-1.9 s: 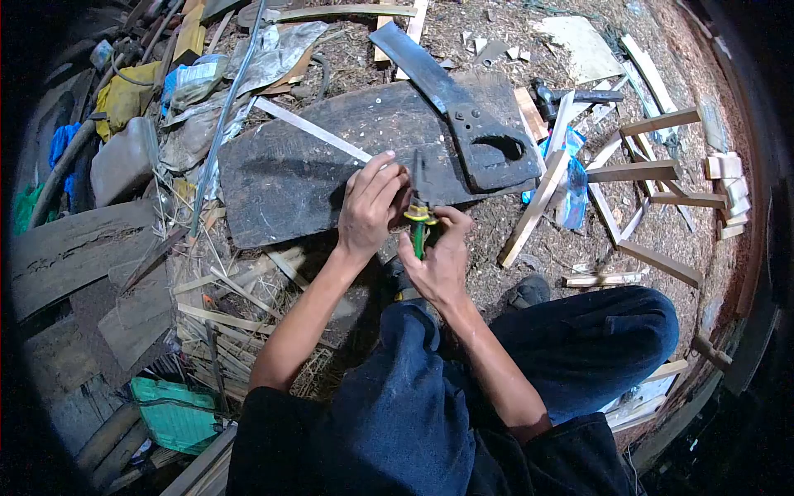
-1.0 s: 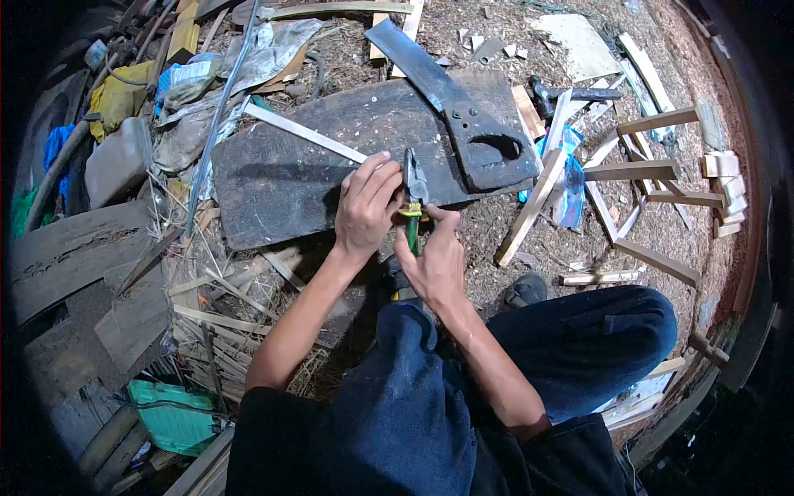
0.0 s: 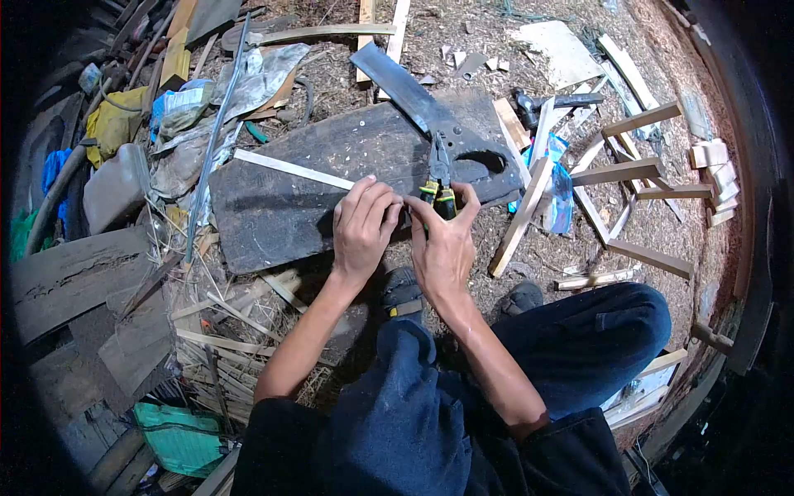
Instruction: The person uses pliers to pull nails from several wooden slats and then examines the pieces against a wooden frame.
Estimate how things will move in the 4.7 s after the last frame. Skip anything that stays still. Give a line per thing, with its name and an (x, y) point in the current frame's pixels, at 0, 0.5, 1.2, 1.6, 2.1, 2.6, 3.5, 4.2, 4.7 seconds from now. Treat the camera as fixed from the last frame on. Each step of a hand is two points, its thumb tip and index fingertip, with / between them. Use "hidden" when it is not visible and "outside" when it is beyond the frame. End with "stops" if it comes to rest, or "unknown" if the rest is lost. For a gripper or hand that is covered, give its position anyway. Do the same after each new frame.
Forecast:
pliers with green and yellow handles: (438, 188) (432, 191) (425, 211) (413, 223) (421, 210) (408, 215) (413, 207) (413, 210) (413, 202)
short pale wooden slat: (318, 177) (316, 182) (315, 207) (314, 213) stops
left hand: (394, 206)/(393, 196) (344, 202)/(301, 191) (303, 207)/(286, 202) (304, 214)/(292, 210) (303, 216)/(292, 210) (305, 213)/(289, 212) (304, 218)/(293, 215) stops
right hand: (419, 221)/(415, 203) (423, 226)/(411, 202) (417, 253)/(424, 221) (414, 263)/(424, 212) (416, 250)/(431, 200) (408, 259)/(410, 205) (414, 246)/(417, 199) (409, 245)/(417, 195) (414, 241)/(419, 191)

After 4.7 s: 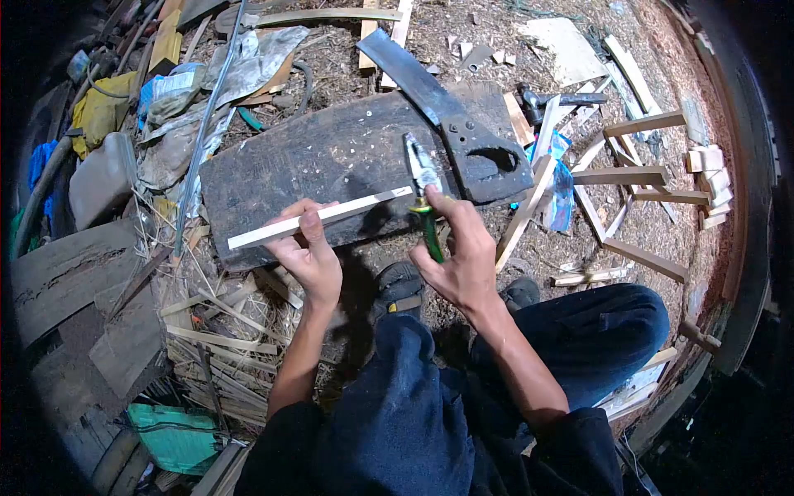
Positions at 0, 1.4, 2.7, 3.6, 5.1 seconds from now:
pliers with green and yellow handles: (427, 202) (415, 205) (420, 209) (406, 215) (423, 216)
short pale wooden slat: (323, 216) (320, 221) (314, 221) (307, 225) (315, 225)
right hand: (425, 242)/(434, 191) (415, 248)/(419, 198) (417, 250)/(441, 199) (405, 255)/(426, 208) (406, 255)/(444, 198)

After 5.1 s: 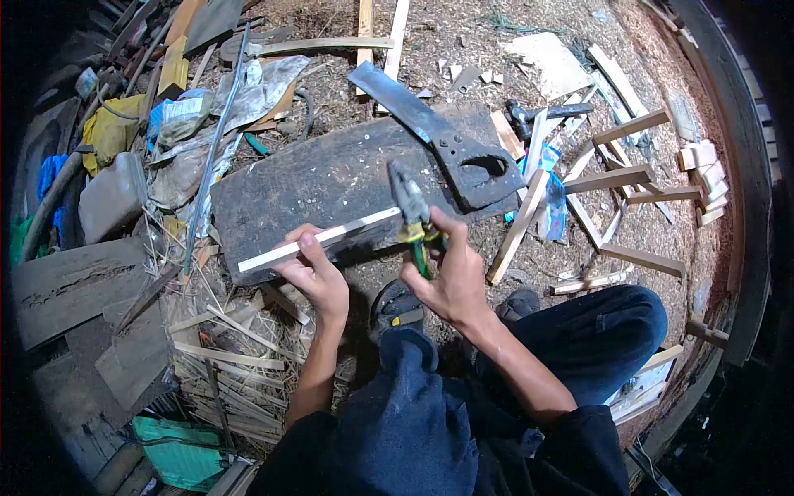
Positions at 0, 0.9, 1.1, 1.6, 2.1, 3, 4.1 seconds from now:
pliers with green and yellow handles: (417, 226) (466, 212) (478, 208) (643, 206) (699, 249) (619, 263) (601, 235)
short pale wooden slat: (320, 238) (336, 242) (345, 241) (532, 188) (680, 204) (604, 225) (594, 207)
left hand: (304, 236)/(299, 242) (294, 240)/(296, 233) (302, 238)/(305, 228) (497, 154)/(479, 155) (697, 175)/(659, 162) (616, 221)/(600, 221) (610, 212)/(598, 206)
right hand: (404, 263)/(435, 209) (440, 238)/(445, 222) (447, 234)/(452, 220) (620, 241)/(616, 226) (687, 260)/(681, 251) (611, 264)/(616, 266) (591, 231)/(601, 234)

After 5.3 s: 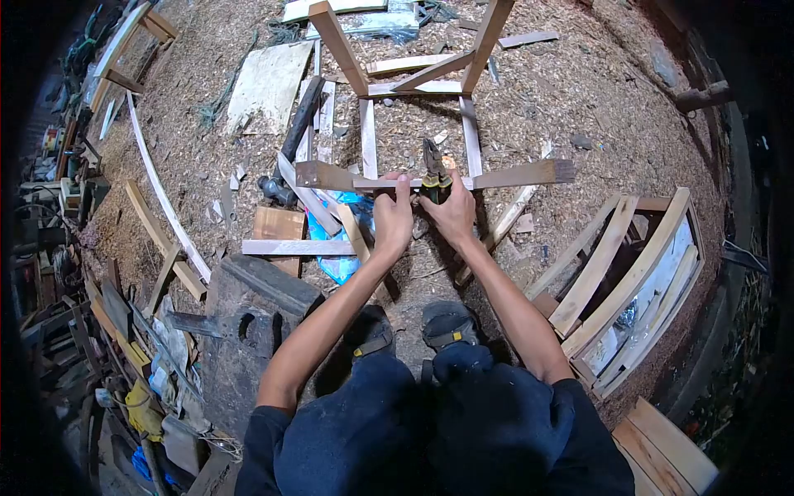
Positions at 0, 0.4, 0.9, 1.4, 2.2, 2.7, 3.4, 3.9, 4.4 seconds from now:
pliers with green and yellow handles: (437, 180) (466, 198) (468, 200) (466, 192) (472, 202) (472, 201) (468, 203) (460, 202) (463, 197)
right hand: (421, 198)/(441, 177) (451, 216)/(464, 208) (454, 222)/(467, 204) (452, 211)/(468, 197) (460, 220)/(474, 210) (457, 217)/(475, 202) (455, 220)/(471, 206) (447, 218)/(467, 204) (449, 211)/(463, 202)

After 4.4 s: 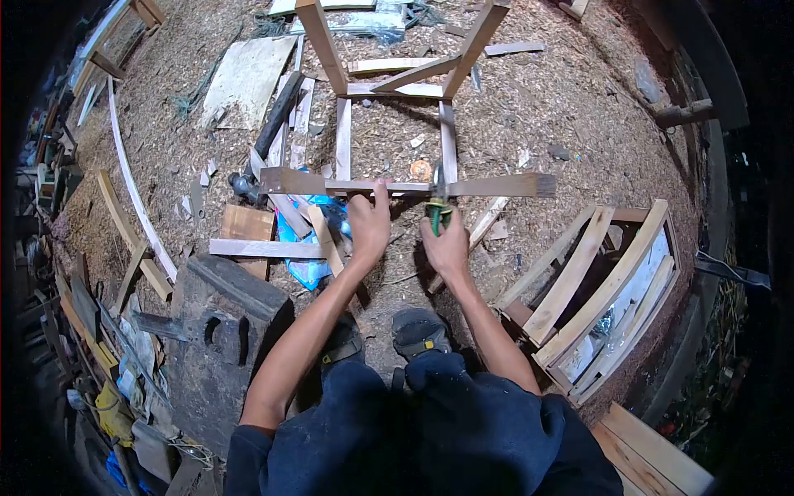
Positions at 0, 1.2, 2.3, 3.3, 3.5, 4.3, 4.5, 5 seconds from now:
left hand: (380, 180)/(385, 185) (380, 180)/(379, 204) (380, 180)/(383, 199) (381, 178)/(377, 202) (380, 178)/(374, 203) (379, 175)/(373, 198) stops
right hand: (424, 216)/(438, 208) (431, 213)/(447, 205) (432, 230)/(449, 209) (436, 228)/(450, 211) (436, 217)/(452, 207) (445, 228)/(455, 211) (438, 227)/(458, 207) (452, 222)/(457, 207)

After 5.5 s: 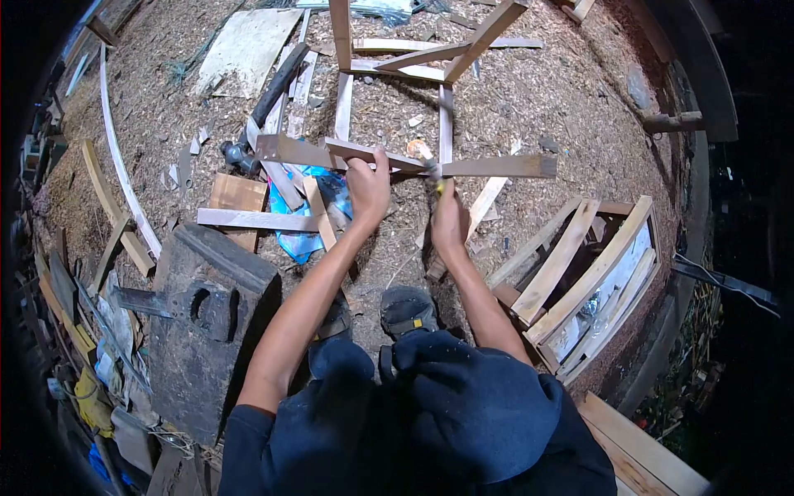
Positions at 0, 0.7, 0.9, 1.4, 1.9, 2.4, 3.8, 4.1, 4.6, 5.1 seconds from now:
pliers with green and yellow handles: (438, 184) (442, 189) (438, 195) (450, 221) (449, 264) (453, 261) (456, 268) (451, 274) (461, 265) (454, 268)
left hand: (379, 147)/(374, 164) (378, 149)/(376, 169) (379, 150)/(376, 172) (373, 135)/(367, 155) (364, 131)/(365, 146) (360, 121)/(372, 148) (375, 118)/(369, 123) (375, 123)/(367, 124) (363, 109)/(366, 120) (388, 115)/(381, 128)
right hand: (442, 193)/(441, 198) (426, 209)/(445, 199) (425, 209)/(437, 207) (443, 237)/(466, 222) (456, 272)/(467, 266) (453, 280)/(457, 276) (454, 285)/(474, 267) (450, 287)/(465, 265) (456, 288)/(465, 246) (464, 285)/(465, 245)

